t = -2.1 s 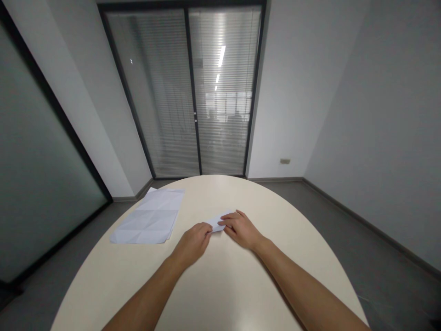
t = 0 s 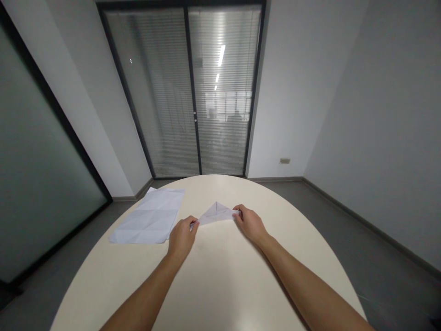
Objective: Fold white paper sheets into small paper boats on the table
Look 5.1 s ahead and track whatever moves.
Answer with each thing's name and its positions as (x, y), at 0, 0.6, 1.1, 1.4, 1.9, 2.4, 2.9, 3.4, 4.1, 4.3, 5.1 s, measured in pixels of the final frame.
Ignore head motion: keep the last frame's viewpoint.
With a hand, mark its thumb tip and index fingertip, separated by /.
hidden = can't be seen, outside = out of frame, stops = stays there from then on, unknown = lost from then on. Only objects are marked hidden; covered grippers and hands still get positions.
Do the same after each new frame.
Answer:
left hand: (197, 222)/(197, 224) (193, 223)/(196, 220) (193, 224)/(196, 218) (193, 225)/(197, 219) (193, 226)/(200, 218) (197, 226)/(202, 226) (210, 236)/(204, 222) (208, 234)/(207, 222) (201, 229)/(204, 221) (199, 227)/(202, 225) (198, 226)/(201, 224)
right hand: (236, 214)/(234, 211) (238, 214)/(236, 216) (238, 215)/(233, 214) (238, 216)/(232, 214) (235, 219)/(234, 222) (227, 226)/(226, 219) (217, 231)/(224, 212) (222, 230)/(222, 214) (226, 226)/(227, 210) (227, 225)/(226, 213) (229, 218)/(226, 215)

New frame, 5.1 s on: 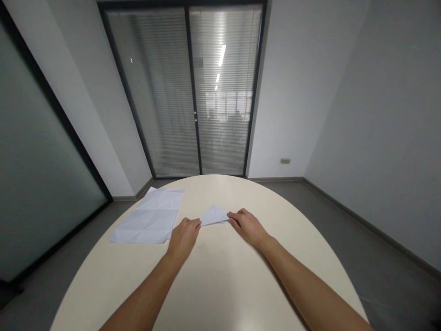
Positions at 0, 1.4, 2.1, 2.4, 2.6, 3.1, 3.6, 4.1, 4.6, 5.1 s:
left hand: (198, 226)/(201, 224) (198, 224)/(201, 223) (202, 226)/(204, 218) (199, 225)/(200, 215) (201, 226)/(202, 216) (203, 226)/(204, 218) (205, 229)/(213, 224) (207, 231)/(213, 226) (210, 232)/(213, 226) (211, 237)/(211, 224)
right hand: (230, 218)/(226, 215) (237, 215)/(227, 210) (230, 214)/(222, 208) (225, 220)/(217, 212) (223, 221)/(215, 215) (219, 227)/(213, 226) (218, 232)/(212, 231) (220, 234)/(214, 236) (219, 238)/(215, 238) (218, 238)/(213, 227)

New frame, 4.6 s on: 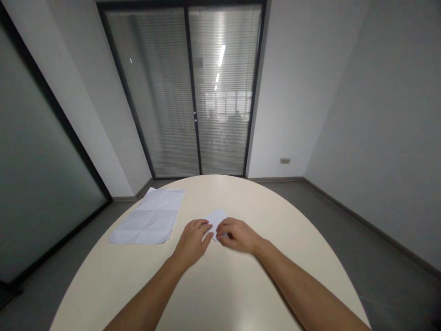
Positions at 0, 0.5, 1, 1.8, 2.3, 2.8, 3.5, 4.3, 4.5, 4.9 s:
small folded white paper: (216, 223) (217, 225) (217, 228) (218, 228) (219, 229) stops
left hand: (211, 233)/(214, 227) (212, 238)/(212, 225) (213, 241)/(214, 229) stops
right hand: (220, 239)/(217, 239) (220, 239)/(214, 228) (218, 244)/(215, 221) (219, 240)/(219, 219) (219, 238)/(219, 218) (219, 239)/(220, 216) (218, 246)/(221, 216) (221, 243)/(221, 226) (221, 240)/(221, 217) (229, 225)/(225, 215)

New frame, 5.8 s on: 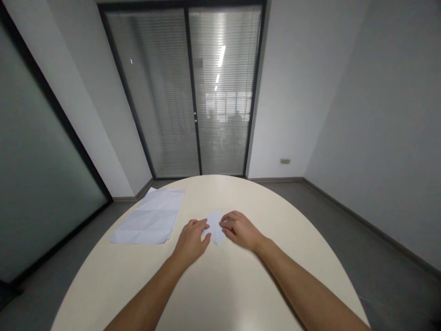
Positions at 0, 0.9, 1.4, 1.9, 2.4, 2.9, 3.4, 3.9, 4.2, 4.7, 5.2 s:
left hand: (208, 233)/(211, 223) (205, 234)/(213, 228) (209, 233)/(213, 230) (207, 228)/(208, 231) (205, 227)/(206, 226) (204, 228)/(206, 224) (203, 229)/(206, 224) (205, 229)/(210, 227) (205, 232)/(214, 231) (209, 236)/(218, 233) (208, 236)/(217, 235)
right hand: (224, 229)/(219, 228) (218, 240)/(216, 240) (222, 229)/(220, 230) (225, 226)/(223, 227) (226, 225)/(220, 222) (226, 224)/(221, 220) (227, 223)/(222, 219) (226, 225)/(219, 224) (224, 230)/(215, 229) stops

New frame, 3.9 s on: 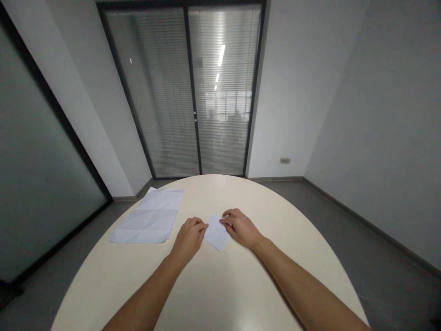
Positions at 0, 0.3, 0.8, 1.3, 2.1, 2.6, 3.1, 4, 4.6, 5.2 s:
left hand: (204, 229)/(209, 227) (204, 232)/(214, 230) (208, 236)/(217, 233) (208, 235)/(217, 234) (204, 239)/(214, 238) (204, 236)/(210, 239) (208, 237)/(216, 237) (201, 235)/(209, 238) (209, 232)/(209, 226) (213, 238)/(213, 225)
right hand: (226, 225)/(219, 223) (224, 229)/(215, 228) (224, 229)/(215, 229) (225, 229)/(216, 230) (223, 236)/(216, 221) (224, 235)/(218, 219) (224, 235)/(217, 220) (227, 231)/(221, 223) (227, 236)/(220, 227) (226, 230)/(216, 229)

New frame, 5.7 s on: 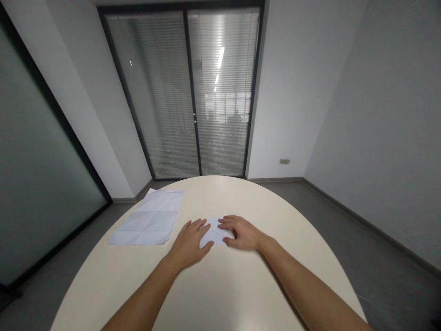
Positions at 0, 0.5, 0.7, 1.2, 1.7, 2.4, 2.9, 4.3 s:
small folded white paper: (216, 232) (214, 229) (214, 229) (212, 227) (214, 222) (216, 220) (214, 221) (216, 234)
left hand: (211, 242)/(212, 226) (212, 244)/(211, 225) (211, 242)/(210, 225) (211, 241)/(209, 224) (204, 235)/(207, 223) (200, 224)/(202, 225) (196, 218)/(200, 217) (198, 229)/(204, 229)
right hand: (226, 241)/(217, 227) (229, 229)/(220, 230) (231, 230)/(221, 232) (227, 230)/(216, 228) (231, 223)/(223, 221) (230, 220)/(225, 216) (227, 215)/(225, 214) (234, 229)/(222, 231)

